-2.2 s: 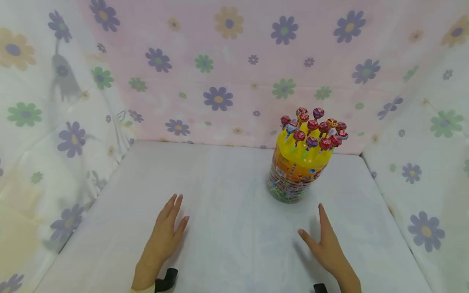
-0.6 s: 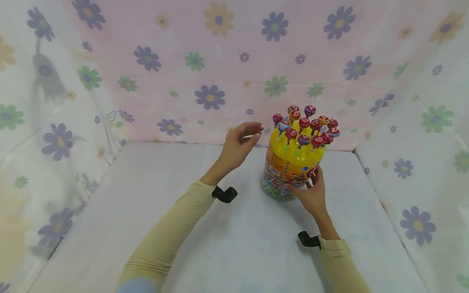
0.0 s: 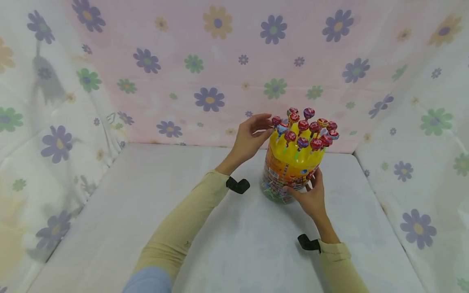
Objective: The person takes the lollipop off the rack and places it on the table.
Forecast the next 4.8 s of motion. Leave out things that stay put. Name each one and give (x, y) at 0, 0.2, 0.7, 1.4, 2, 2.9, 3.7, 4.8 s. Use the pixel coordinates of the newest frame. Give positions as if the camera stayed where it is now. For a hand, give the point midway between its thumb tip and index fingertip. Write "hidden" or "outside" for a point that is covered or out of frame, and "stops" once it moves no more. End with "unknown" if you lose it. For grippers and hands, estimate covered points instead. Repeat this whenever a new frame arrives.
dark red lollipop: (276, 122) (276, 122) (270, 115) (250, 141) (237, 161) (236, 165) stops
left hand: (267, 124) (270, 124) (267, 118) (246, 143) (234, 164) (233, 167) (229, 162) (270, 136)

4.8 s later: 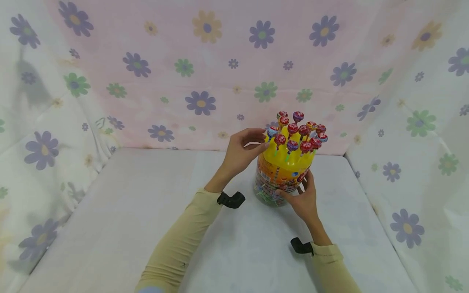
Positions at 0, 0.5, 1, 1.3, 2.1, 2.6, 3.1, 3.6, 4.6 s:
blue lollipop: (272, 133) (272, 133) (272, 132) (265, 130) (246, 144) (229, 160) (220, 168) (220, 169) (224, 168)
left hand: (261, 139) (266, 137) (265, 135) (261, 133) (242, 145) (225, 160) (216, 169) stops

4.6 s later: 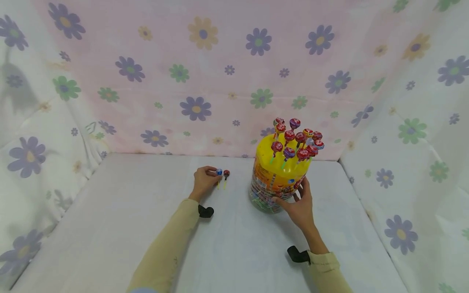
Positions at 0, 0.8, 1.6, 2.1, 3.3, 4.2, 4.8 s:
red lollipop with green stick: (277, 148) (277, 148) (277, 148) (277, 148) (276, 148) (276, 145) (258, 151)
left hand: (214, 174) (214, 175) (214, 175) (235, 159) (269, 151) (271, 146) (256, 153)

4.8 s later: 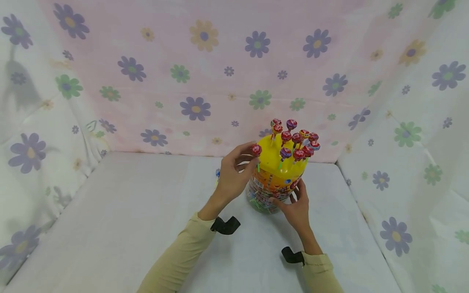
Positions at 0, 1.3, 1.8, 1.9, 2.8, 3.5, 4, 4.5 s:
red lollipop with green stick: (256, 151) (207, 178) (209, 175) stops
left hand: (253, 153) (204, 180) (205, 177) (205, 176) (206, 174) (209, 171) (227, 158) (254, 142)

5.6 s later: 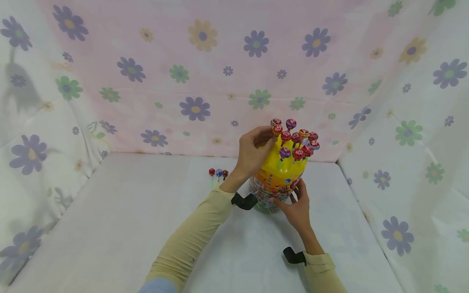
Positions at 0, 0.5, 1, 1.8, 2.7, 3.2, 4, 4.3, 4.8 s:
orange lollipop: (277, 130) (276, 126) (256, 144) (215, 166) (202, 174) stops
left hand: (271, 135) (271, 130) (252, 147) (213, 169) (198, 177) (200, 175) (195, 175) (195, 168) (216, 154)

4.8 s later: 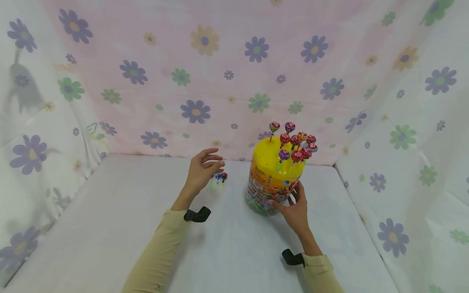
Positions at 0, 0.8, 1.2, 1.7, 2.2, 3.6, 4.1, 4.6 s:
green lollipop with red stick: (274, 128) (274, 128) (274, 128) (274, 128) (276, 125) (226, 158) (212, 171) (202, 177)
left hand: (216, 155) (253, 143) (264, 133) (268, 129) (270, 126) (223, 157) (208, 172) (197, 178)

